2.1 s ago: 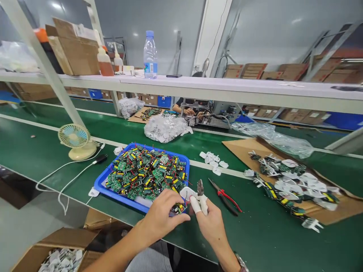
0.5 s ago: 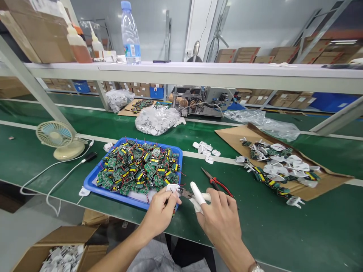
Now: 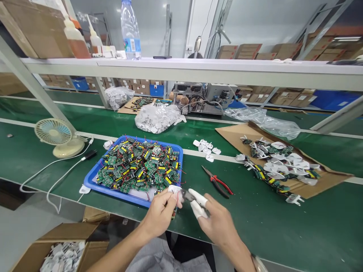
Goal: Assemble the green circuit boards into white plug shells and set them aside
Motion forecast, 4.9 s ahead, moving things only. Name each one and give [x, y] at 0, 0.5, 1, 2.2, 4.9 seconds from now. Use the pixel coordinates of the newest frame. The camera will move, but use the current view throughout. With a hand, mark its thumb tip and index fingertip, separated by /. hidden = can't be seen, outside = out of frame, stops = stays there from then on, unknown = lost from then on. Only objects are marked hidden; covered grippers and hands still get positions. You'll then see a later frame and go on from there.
small wire cutters: [193, 199] [195, 199] [190, 201] [259, 208] hidden
white plug shell: [175, 190] [178, 195] [178, 194] [175, 148] hidden
left hand: [177, 193]/[181, 209] [179, 198]/[180, 212] [180, 199]/[182, 214] [174, 149]/[181, 140] unknown
right hand: [198, 204]/[193, 202] [209, 203]/[205, 207] [204, 204]/[204, 216] [267, 221]/[266, 217] unknown

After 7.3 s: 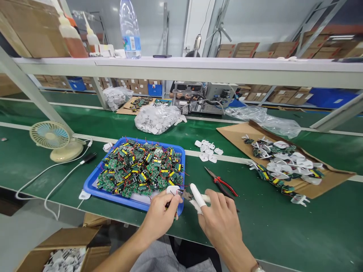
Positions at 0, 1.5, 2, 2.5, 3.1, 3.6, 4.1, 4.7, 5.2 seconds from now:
small wire cutters: [191, 198] [193, 203] [192, 204] [244, 205] [267, 212] [268, 214] [272, 214] [251, 198] [204, 185]
white plug shell: [173, 190] [181, 197] [180, 195] [136, 147] [190, 147] [217, 146] hidden hidden hidden
green circuit board: [175, 214] [181, 225] [179, 222] hidden hidden hidden hidden hidden hidden
white plug shell: [252, 165] [252, 165] [252, 165] [252, 165] [252, 165] [252, 165] [255, 164] [203, 186] [173, 184]
green circuit board: hidden hidden hidden hidden hidden hidden hidden [223, 184] [185, 198]
left hand: [179, 194]/[182, 208] [184, 202]/[189, 218] [182, 199]/[189, 213] [143, 149]/[143, 152] [190, 148]/[191, 147] [220, 152]/[221, 147] [261, 166]/[257, 164] [213, 196]/[209, 189] [174, 188]/[177, 175]
right hand: [205, 203]/[201, 206] [209, 208]/[206, 216] [203, 216]/[193, 211] [248, 215]/[243, 210] [277, 226]/[273, 218] [283, 232]/[278, 215] [286, 232]/[282, 214] [245, 203]/[232, 199] [192, 194]/[190, 189]

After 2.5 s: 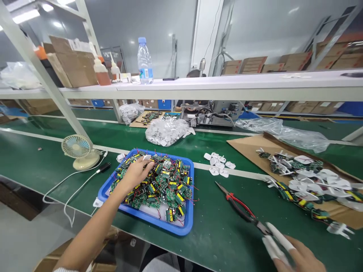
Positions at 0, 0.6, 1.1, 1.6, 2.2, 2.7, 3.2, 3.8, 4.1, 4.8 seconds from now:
small wire cutters: [264, 230] [296, 243] [297, 245] [301, 246] [269, 220] [213, 199] [207, 199] [208, 225] [209, 202] [200, 216]
white plug shell: [146, 158] [199, 160] [229, 160] hidden hidden hidden hidden hidden hidden hidden
white plug shell: [271, 181] [271, 181] [271, 181] [274, 181] [213, 201] [182, 197] [186, 202] [192, 210] [185, 206] [182, 204]
green circuit board: hidden hidden hidden hidden [233, 199] [193, 213] [177, 222] [182, 232] [178, 228] [180, 228]
left hand: [153, 161]/[153, 164] [199, 162]/[200, 160] [231, 166]/[232, 162] [281, 185]/[277, 182] [222, 212]/[218, 204] [182, 200]/[185, 188] [184, 199]/[185, 194] [192, 212]/[189, 219] [187, 206]/[192, 221] [185, 206]/[189, 222]
right hand: [269, 243]/[264, 236] [312, 264]/[304, 252] outside/[310, 248] [324, 271]/[315, 246] [261, 225]/[247, 220] [200, 208]/[198, 204] [191, 208]/[194, 200] [200, 216]/[197, 208] [199, 209]/[198, 206] [217, 229]/[214, 229]

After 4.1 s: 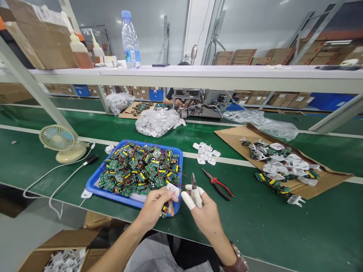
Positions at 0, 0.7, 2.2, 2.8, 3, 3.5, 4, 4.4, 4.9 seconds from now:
small wire cutters: [194, 185] [186, 198] [195, 200] [197, 198] [196, 197] [188, 199] [189, 201] [189, 203] [190, 208]
white plug shell: [173, 190] [170, 188] [172, 190] [173, 192] [173, 193] [175, 192] [176, 193] [177, 196] [180, 198]
left hand: [174, 189]/[178, 203] [173, 190]/[176, 204] [172, 190]/[177, 204] [173, 194]/[178, 208] [173, 194]/[179, 208] [176, 194]/[181, 210] [178, 198]/[180, 212] [178, 202]/[180, 213] [178, 203]/[181, 213]
right hand: [185, 192]/[185, 189] [201, 208]/[197, 207] [205, 206]/[196, 194] [207, 200]/[201, 193] [207, 200]/[201, 195] [201, 202]/[201, 209] [203, 207]/[201, 212] [205, 210]/[202, 214] [198, 213]/[188, 208]

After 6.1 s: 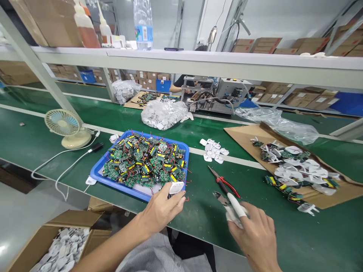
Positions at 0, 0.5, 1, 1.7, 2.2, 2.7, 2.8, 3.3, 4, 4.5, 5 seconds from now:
small wire cutters: [225, 202] hidden hidden [258, 215] [264, 217] [270, 206] [251, 198] [219, 189] [191, 185] [188, 188] [193, 188]
white plug shell: [176, 187] [140, 138] [177, 140] hidden hidden hidden hidden hidden hidden hidden hidden
white plug shell: hidden hidden hidden hidden hidden [239, 192] [232, 201] [207, 190] [174, 179] [174, 177] [176, 182]
green circuit board: hidden hidden hidden hidden [281, 165] [224, 195] [216, 204] [192, 201] [170, 197] stops
left hand: [182, 198]/[186, 191] [147, 145]/[148, 145] [177, 139]/[180, 137] [254, 169]/[254, 165] [296, 173]/[292, 168] [232, 205]/[232, 195] [221, 211]/[226, 201] [199, 203]/[199, 196] [177, 185]/[177, 192] [176, 184]/[176, 191] [180, 186]/[181, 195]

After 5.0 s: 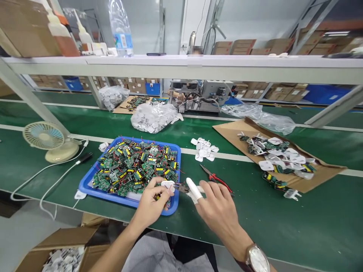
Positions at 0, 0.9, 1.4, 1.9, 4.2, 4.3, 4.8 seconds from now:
small wire cutters: [185, 190] [191, 200] [198, 192] [187, 196] [261, 206] [263, 206] [267, 208]
white plug shell: [168, 186] [173, 193] [173, 189] [175, 190] [189, 153] [198, 152] [210, 140]
left hand: [172, 189]/[174, 198] [171, 191]/[175, 202] [173, 193]/[174, 208] [176, 195]/[176, 211] [184, 153]/[188, 158] [194, 154]/[197, 156] [213, 144]/[211, 140]
right hand: [200, 193]/[196, 194] [192, 202]/[185, 200] [208, 196]/[201, 187] [200, 200]/[198, 201] [270, 216]/[267, 213] [271, 218]/[267, 212] [280, 221]/[275, 206]

